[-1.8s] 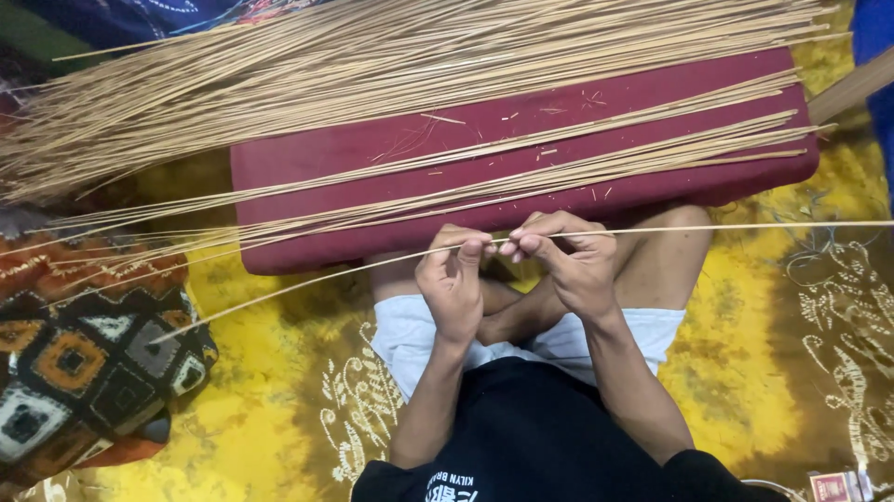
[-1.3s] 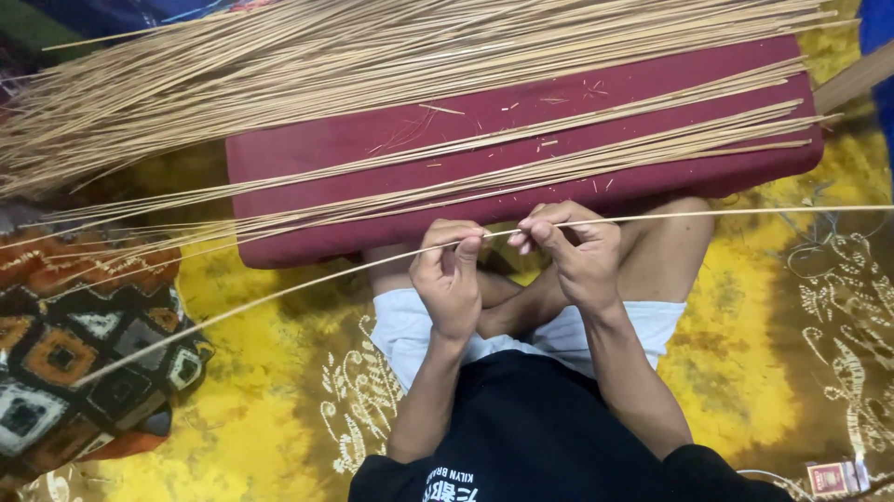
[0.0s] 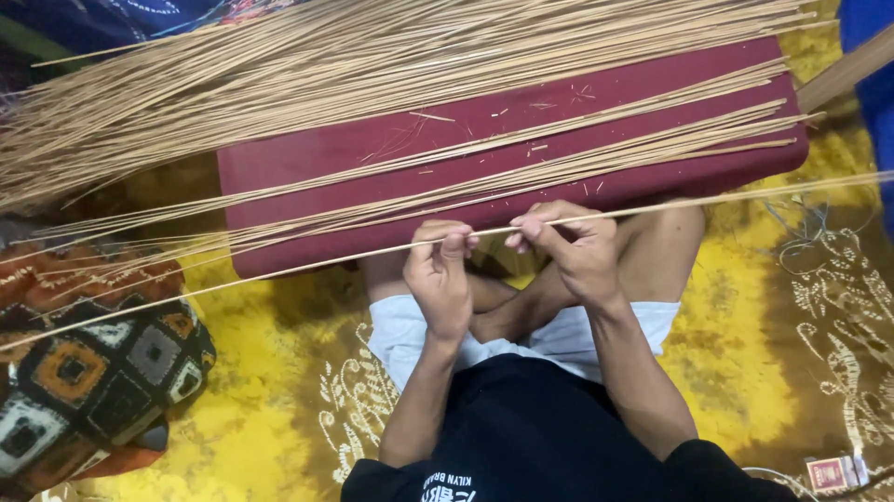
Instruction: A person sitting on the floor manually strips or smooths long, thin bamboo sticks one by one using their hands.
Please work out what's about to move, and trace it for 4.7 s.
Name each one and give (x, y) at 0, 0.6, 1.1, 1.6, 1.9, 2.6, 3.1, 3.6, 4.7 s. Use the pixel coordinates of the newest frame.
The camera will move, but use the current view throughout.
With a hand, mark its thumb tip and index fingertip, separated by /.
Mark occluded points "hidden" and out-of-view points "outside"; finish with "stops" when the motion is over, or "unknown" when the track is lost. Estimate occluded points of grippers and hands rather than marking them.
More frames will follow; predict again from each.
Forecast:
long thin bamboo stick: (475, 233) (469, 234) (451, 240) (441, 237) (405, 252) (381, 241) (360, 257) (329, 258) (323, 248)
left hand: (455, 225)/(469, 230) (456, 227)/(480, 230) (459, 229)/(477, 233) (449, 226)/(460, 230) (464, 228)/(473, 232) (452, 227)/(463, 230) (460, 225)/(469, 227) (462, 223)/(475, 222) (434, 226)/(447, 224)
right hand: (524, 225)/(519, 230) (524, 222)/(514, 226) (523, 227)/(516, 229) (551, 208)/(537, 213) (535, 221)/(523, 228) (536, 229)/(530, 225) (569, 198)/(551, 200) (556, 207)/(540, 211) (577, 212)/(570, 220)

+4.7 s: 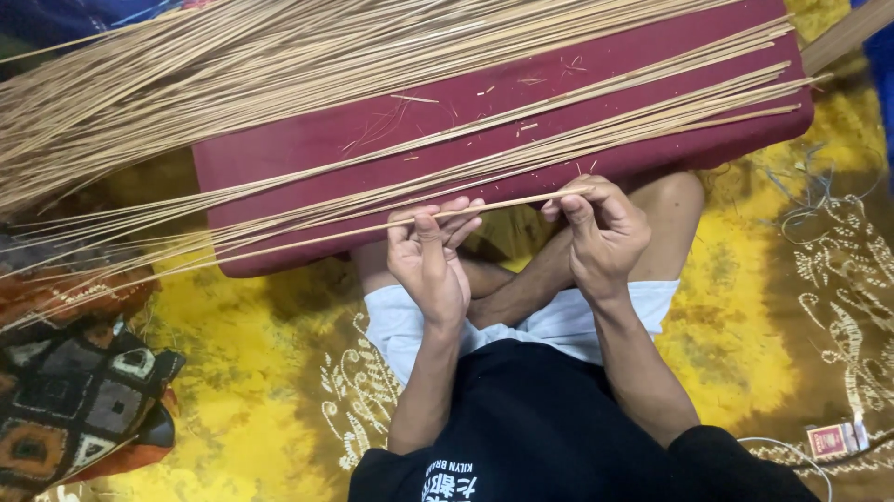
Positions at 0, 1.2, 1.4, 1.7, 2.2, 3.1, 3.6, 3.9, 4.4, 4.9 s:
right hand: (564, 193)/(557, 201) (586, 181)/(570, 170) (579, 173)/(565, 180) (576, 177)/(562, 188) (531, 202)/(526, 215) (608, 184)/(599, 198) (571, 191)/(562, 184) (561, 196)/(570, 161) (641, 172)/(585, 205) (583, 193)/(584, 160)

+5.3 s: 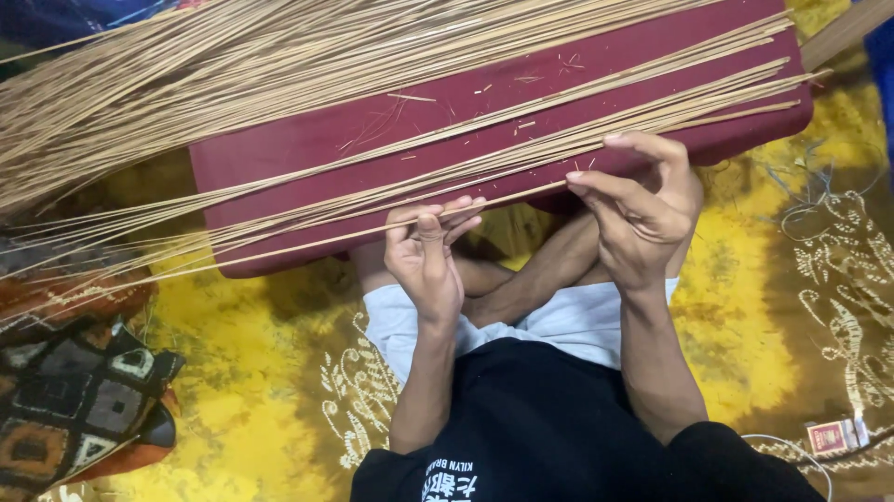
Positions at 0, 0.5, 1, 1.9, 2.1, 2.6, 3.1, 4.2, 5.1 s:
right hand: (565, 177)/(573, 177) (545, 208)/(546, 199) (599, 179)/(563, 199) (552, 194)/(546, 190) (534, 200)/(530, 197) (580, 184)/(569, 193) (595, 185)/(592, 202) (553, 202)/(540, 217) (551, 197)/(550, 202)

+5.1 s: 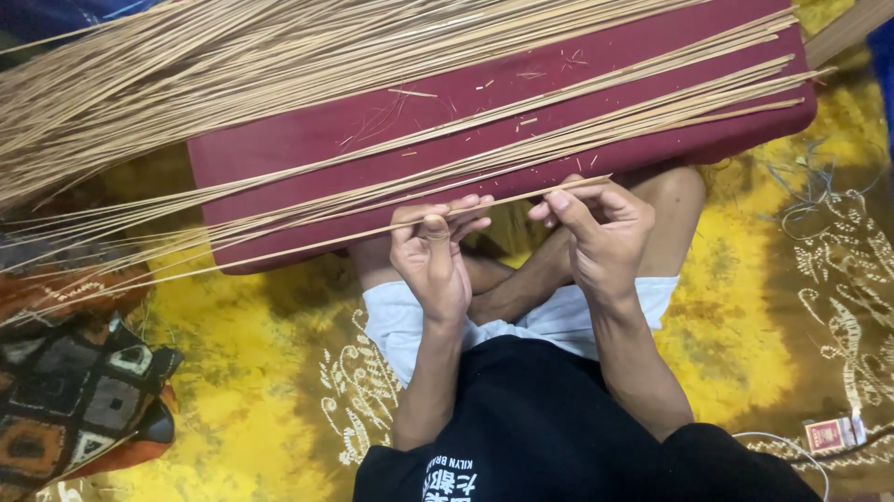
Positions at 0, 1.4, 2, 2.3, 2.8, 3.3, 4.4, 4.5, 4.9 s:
right hand: (553, 195)/(552, 200) (581, 185)/(576, 192) (596, 186)/(589, 193) (614, 178)/(611, 185) (598, 178)/(584, 186) (593, 177)/(587, 187) (603, 184)/(602, 187) (599, 185)/(599, 192) (580, 201)/(581, 201)

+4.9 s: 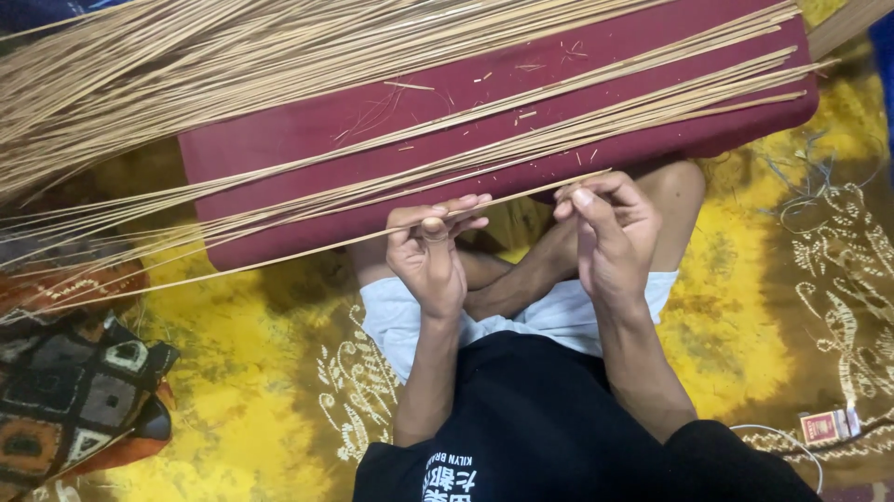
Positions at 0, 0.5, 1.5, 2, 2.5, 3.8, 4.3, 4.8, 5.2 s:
long thin bamboo stick: (300, 254) (301, 247) (302, 247) (305, 241) (306, 244) (314, 257) (311, 251) (316, 265) (318, 276)
left hand: (426, 220)/(438, 214) (422, 216)/(435, 212) (417, 213)/(429, 208) (421, 214)/(433, 209) (423, 214)/(435, 209) (439, 218)/(452, 216) (428, 217)/(440, 212) (441, 226)/(454, 219) (450, 230)/(463, 223)
right hand: (578, 194)/(579, 194) (577, 184)/(585, 186) (599, 181)/(586, 169) (574, 185)/(562, 189) (595, 178)/(583, 180) (589, 176)/(585, 183) (560, 195)/(582, 170) (598, 178)/(594, 180) (604, 177)/(601, 183)

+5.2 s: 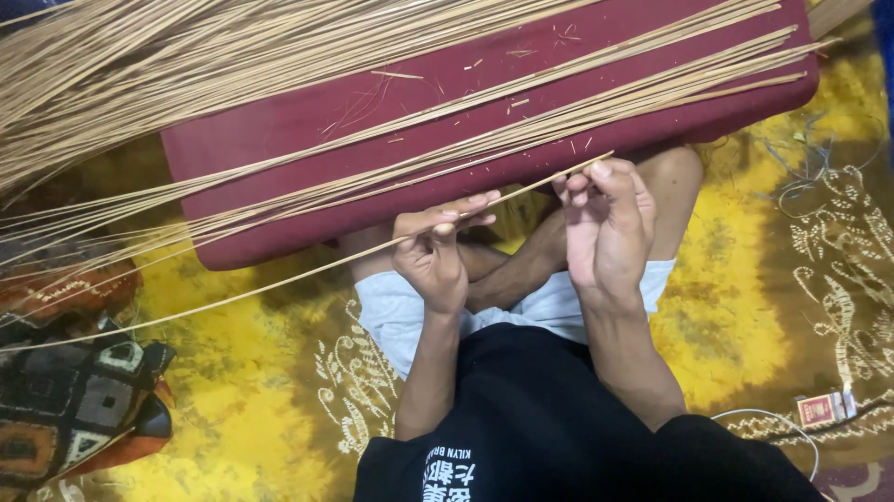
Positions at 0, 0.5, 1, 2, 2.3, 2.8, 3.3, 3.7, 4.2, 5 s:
long thin bamboo stick: (307, 273) (308, 259) (305, 258) (309, 272) (309, 272) (300, 254) (304, 265) (304, 255) (299, 238) (299, 233)
left hand: (441, 224)/(454, 215) (430, 222)/(446, 214) (425, 220)/(439, 211) (438, 230)/(453, 220) (438, 227)/(452, 221) (414, 222)/(428, 214) (429, 228)/(443, 217) (420, 227)/(437, 218) (416, 213)/(417, 202) (412, 207)/(427, 203)
right hand: (598, 166)/(595, 172) (574, 179)/(577, 185) (594, 173)/(597, 166) (606, 177)/(604, 177) (596, 181)/(598, 183) (596, 179)/(589, 159) (608, 168)/(603, 172) (571, 183)/(575, 193) (545, 189)/(612, 85) (695, 173)/(579, 175)

